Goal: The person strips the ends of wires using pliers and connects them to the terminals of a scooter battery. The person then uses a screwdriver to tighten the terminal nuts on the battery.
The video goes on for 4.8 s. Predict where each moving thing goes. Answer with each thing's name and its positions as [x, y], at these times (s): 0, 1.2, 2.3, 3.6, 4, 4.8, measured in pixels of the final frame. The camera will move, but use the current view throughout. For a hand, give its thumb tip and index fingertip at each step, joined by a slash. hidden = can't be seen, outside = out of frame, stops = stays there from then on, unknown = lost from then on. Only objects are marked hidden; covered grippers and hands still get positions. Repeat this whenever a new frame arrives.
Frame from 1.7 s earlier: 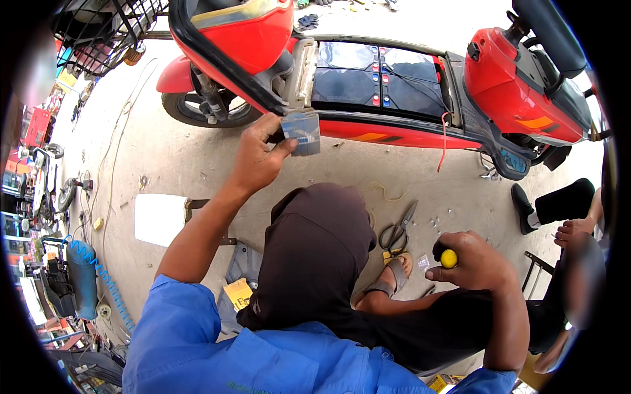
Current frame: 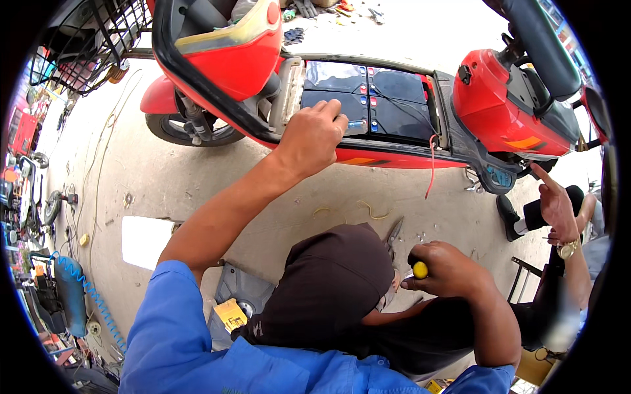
small blue folded cardboard piece: [353, 127] [365, 133] [366, 137] [346, 118] [375, 59] [381, 69]
yellow-handled screwdriver: [419, 270] [413, 276] [414, 274] [420, 239] [414, 234] [419, 235]
left hand: [329, 132]/[337, 126] [345, 135]/[352, 133] [349, 141]/[358, 133] [338, 121]/[335, 111] [367, 60]/[370, 51] [370, 70]/[374, 66]
right hand: [406, 285]/[420, 268] [402, 291]/[415, 272] [403, 287]/[415, 267] [411, 248]/[418, 235] [405, 246]/[414, 231] [406, 251]/[420, 233]

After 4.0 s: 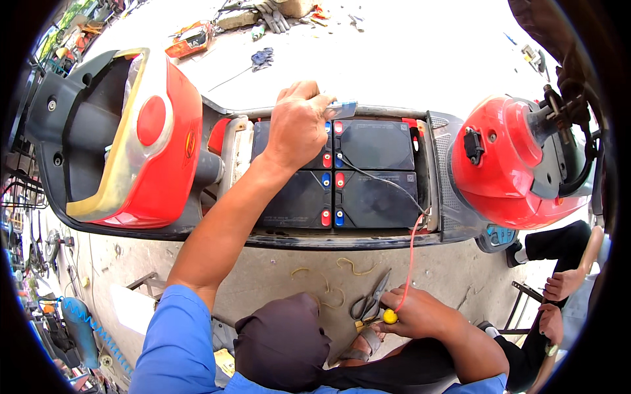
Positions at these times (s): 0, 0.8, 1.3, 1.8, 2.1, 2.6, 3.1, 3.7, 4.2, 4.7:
small blue folded cardboard piece: [339, 109] [352, 113] [356, 109] [348, 110] [427, 142] [421, 177] [352, 224] [264, 274] [241, 278] [228, 279]
yellow-handled screwdriver: [389, 316] [394, 320] [397, 329] [398, 338] [397, 347] [400, 377] [400, 387] [397, 386] [403, 373] [405, 376]
left hand: [328, 111]/[332, 97] [338, 116]/[343, 109] [343, 116]/[345, 108] [335, 109]/[339, 101] [401, 129]/[420, 126] [406, 164]/[425, 164] [416, 152]/[438, 146] [254, 271]/[254, 258] [271, 288]/[266, 279] [225, 277]/[219, 274]
right hand: [377, 331]/[390, 311] [377, 337]/[395, 316] [380, 344]/[398, 326] [380, 351]/[397, 332] [380, 362]/[398, 342] [380, 390]/[399, 370] outside/[403, 380] outside/[400, 380] [390, 386]/[409, 369] [387, 388]/[402, 372]

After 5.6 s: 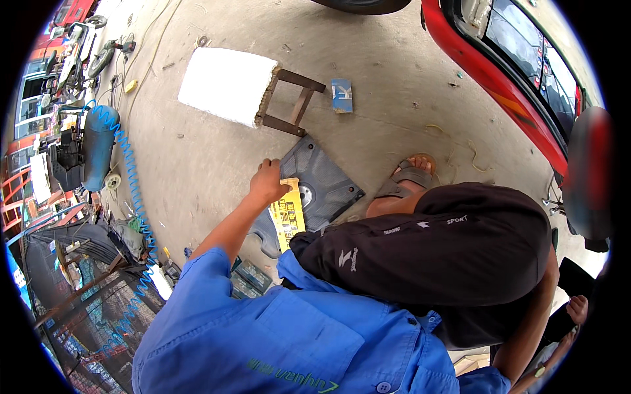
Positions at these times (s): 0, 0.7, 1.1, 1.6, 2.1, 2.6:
yellow-handled screwdriver: hidden hidden hidden hidden [539, 226] [554, 271]
yellow printed cardboard strip: [287, 214] [285, 214] [265, 198] [245, 188] [274, 206] [282, 208]
left hand: [291, 187]/[276, 163] [286, 219]/[273, 216] [264, 197]/[261, 191] [247, 183]/[258, 183] [261, 192]/[258, 200] [302, 172]/[302, 162]
right hand: [527, 246]/[528, 231] [535, 222]/[532, 210] [537, 215]/[532, 206] [533, 217]/[531, 200] [522, 232]/[533, 220] [541, 271]/[545, 265]

